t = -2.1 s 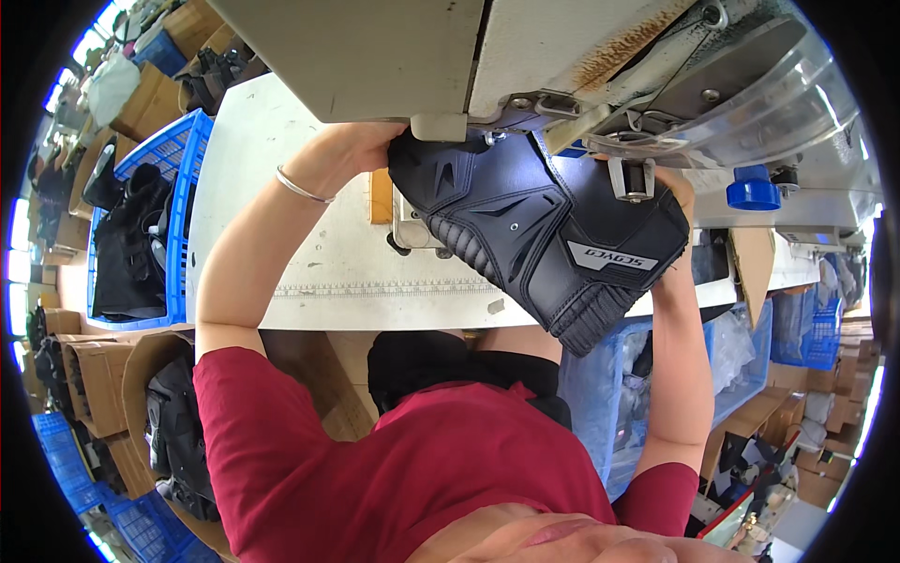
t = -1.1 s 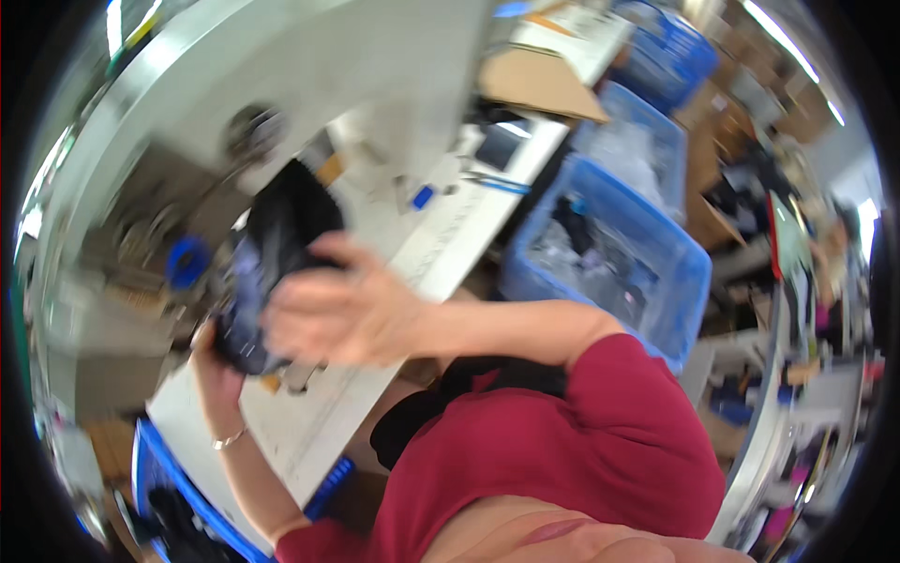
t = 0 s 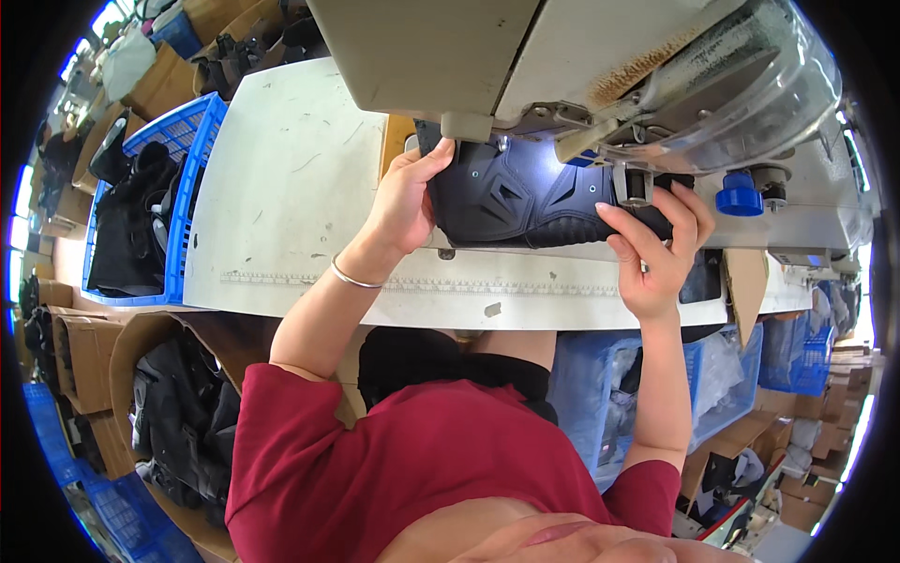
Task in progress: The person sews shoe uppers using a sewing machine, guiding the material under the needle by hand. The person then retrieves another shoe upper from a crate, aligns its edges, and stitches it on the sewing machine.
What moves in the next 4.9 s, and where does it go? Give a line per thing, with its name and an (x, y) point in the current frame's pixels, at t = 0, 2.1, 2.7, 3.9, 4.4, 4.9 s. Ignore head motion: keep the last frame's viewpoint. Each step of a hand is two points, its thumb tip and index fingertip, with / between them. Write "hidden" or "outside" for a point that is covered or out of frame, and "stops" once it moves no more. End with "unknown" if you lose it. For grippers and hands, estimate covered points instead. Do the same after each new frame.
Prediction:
black boot upper with logo: (541, 201) (553, 196) (544, 197) (538, 144) (486, 148) (461, 167)
left hand: (446, 140)/(467, 143) (486, 159)/(479, 136) (482, 162)/(477, 137) (494, 88)/(497, 88) (525, 268)/(478, 207) (444, 216)/(470, 187)
right hand: (606, 234)/(606, 211) (836, 269)/(835, 253) (855, 255)/(853, 247) (637, 151)/(634, 126) (640, 178)/(598, 162) (564, 215)/(548, 209)

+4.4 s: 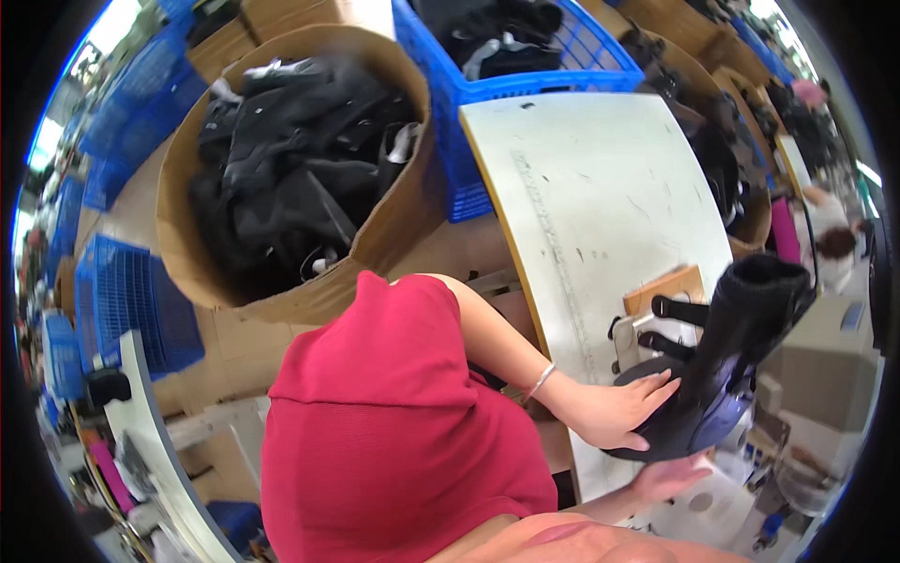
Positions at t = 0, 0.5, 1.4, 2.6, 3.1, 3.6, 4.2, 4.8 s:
black boot upper with logo: (717, 366) (703, 357) (696, 350) (687, 377) (690, 381) (687, 379) (689, 374) (699, 373)
left hand: (644, 432)/(672, 377) (686, 370)/(707, 378) (691, 371)/(706, 368) (698, 315)/(720, 322) (630, 382)/(653, 399) (644, 389)/(669, 400) (661, 368)/(687, 388) (673, 340)/(693, 361)
right hand: (713, 467)/(712, 433) (683, 436)/(679, 421) (685, 436)/(679, 430) (648, 413)/(648, 405) (695, 430)/(717, 409) (695, 414)/(704, 418) (692, 418)/(696, 421) (698, 424)/(711, 421)

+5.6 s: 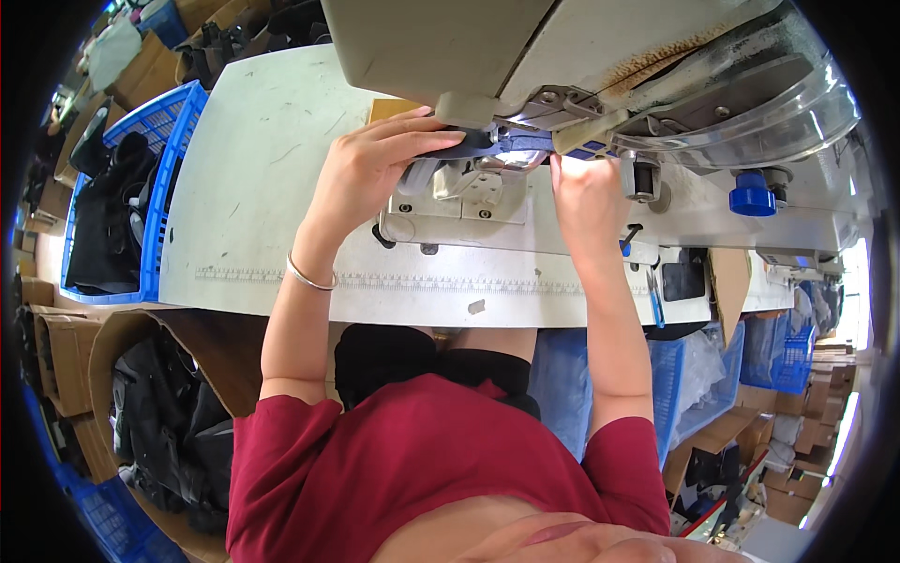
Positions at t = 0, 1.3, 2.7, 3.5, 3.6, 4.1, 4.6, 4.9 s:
black boot upper with logo: (478, 144) (357, 194) (379, 191) (434, 188) (440, 182) (346, 236) (348, 337) (381, 270)
left hand: (412, 153)/(450, 137) (307, 243)/(335, 208) (312, 221)/(344, 182) (333, 136)/(349, 84) (328, 143)/(350, 85) (248, 295)/(242, 259) (366, 247)/(349, 263) (362, 90)/(356, 88)
right hand: (559, 165)/(565, 150) (466, 238)/(447, 226) (479, 277)/(476, 301) (507, 167)/(476, 178) (525, 181)/(490, 186) (387, 292)/(385, 270) (350, 319)/(373, 295) (437, 230)/(433, 238)

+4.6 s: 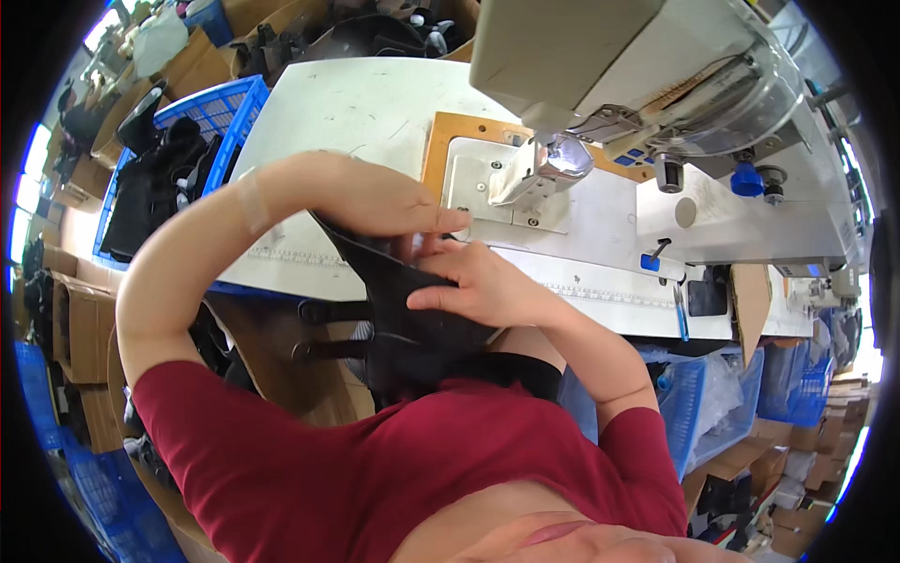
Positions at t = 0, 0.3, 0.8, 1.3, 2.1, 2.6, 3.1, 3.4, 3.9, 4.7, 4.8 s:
black boot upper with logo: (408, 317) (438, 260) (430, 220) (438, 213) (440, 215) (444, 196) (447, 136) (486, 125) (122, 237) (174, 433) (174, 433)
left hand: (433, 234)/(413, 251) (436, 100)/(427, 99) (383, 308)/(392, 268) (359, 250)/(387, 227) (368, 261)/(391, 230) (382, 254)/(415, 201) (401, 159)/(421, 106) (401, 157)/(423, 104) (138, 312)/(110, 299) (131, 287)/(112, 289) (131, 250)/(113, 255)
right hand: (413, 298)/(432, 281) (494, 227)/(488, 235) (533, 180)/(514, 181) (532, 195)/(521, 204) (517, 255)/(507, 249) (531, 241)/(521, 238) (571, 219)/(559, 210) (600, 199)/(589, 190) (594, 151)/(571, 137) (593, 200)/(589, 185) (552, 248)/(555, 233)

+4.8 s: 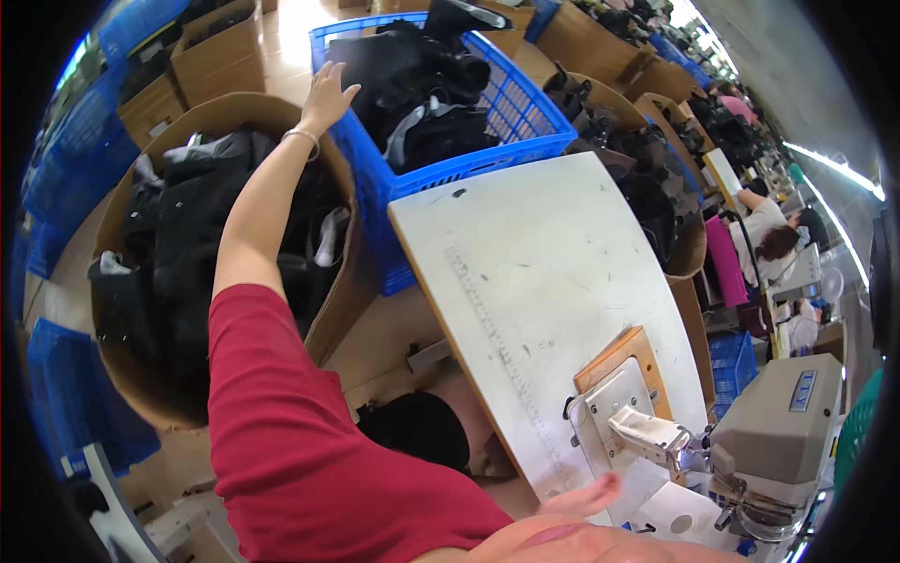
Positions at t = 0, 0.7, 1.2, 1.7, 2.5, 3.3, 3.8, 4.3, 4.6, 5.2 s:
black boot upper with straps: (394, 77) (440, 47) (501, 187) (516, 196) stops
black boot upper with straps: hidden hidden (399, 66) (410, 71) (432, 57) (549, 246) (534, 378) (555, 551) outside (546, 486)
black boot upper with gray lining: hidden hidden hidden hidden (450, 76) (525, 129) stops
left hand: (349, 83)/(333, 61) (433, 15)/(417, 16) (514, 126)/(499, 135) (382, 83)/(351, 90) (434, 28)/(422, 23) (529, 166)/(486, 170) (531, 211)/(518, 206) (573, 455)/(559, 472) (627, 500)/(601, 531) (595, 433)/(602, 431)
right hand: (602, 476)/(609, 467) (522, 450)/(524, 439) (443, 353)/(446, 322) (442, 353)/(445, 320) (442, 345)/(448, 311) (594, 317)/(607, 300) (581, 453)/(595, 449) outside unknown

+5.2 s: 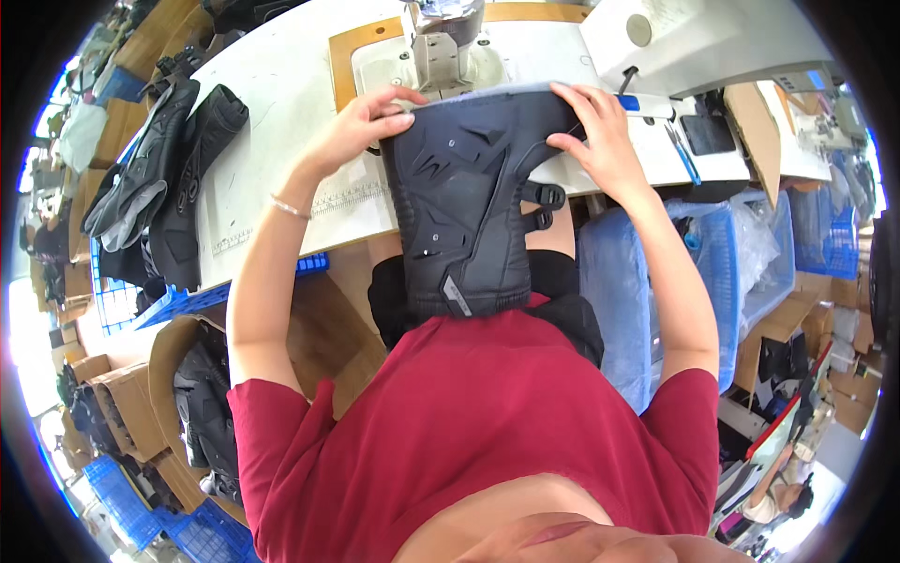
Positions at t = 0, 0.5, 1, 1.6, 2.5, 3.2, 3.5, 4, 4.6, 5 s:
black boot upper with straps: (471, 197) (463, 215) (469, 204) (471, 199) (466, 199) (462, 199) (457, 212) (449, 210) (423, 161) (417, 168)
small thread snips: (679, 141) (679, 141) (679, 141) (688, 150) (669, 132) (674, 116) hidden hidden hidden hidden
left hand: (412, 121)/(423, 108) (468, 151)/(464, 130) (495, 105)/(493, 102) (482, 90)/(482, 91) (352, 302)/(361, 315) (451, 147)/(443, 106) (485, 149)/(459, 149) (467, 151)/(466, 165) (416, 45)/(413, 58) (402, 44)/(383, 39)
right hand: (554, 138)/(560, 90) (523, 119)/(526, 114) (568, 70)/(558, 45) (693, 156)/(692, 151) (662, 143)/(670, 129) (560, 116)/(559, 88) (493, 82)/(488, 118) (513, 125)/(514, 126) outside (471, 25)/(476, 8)

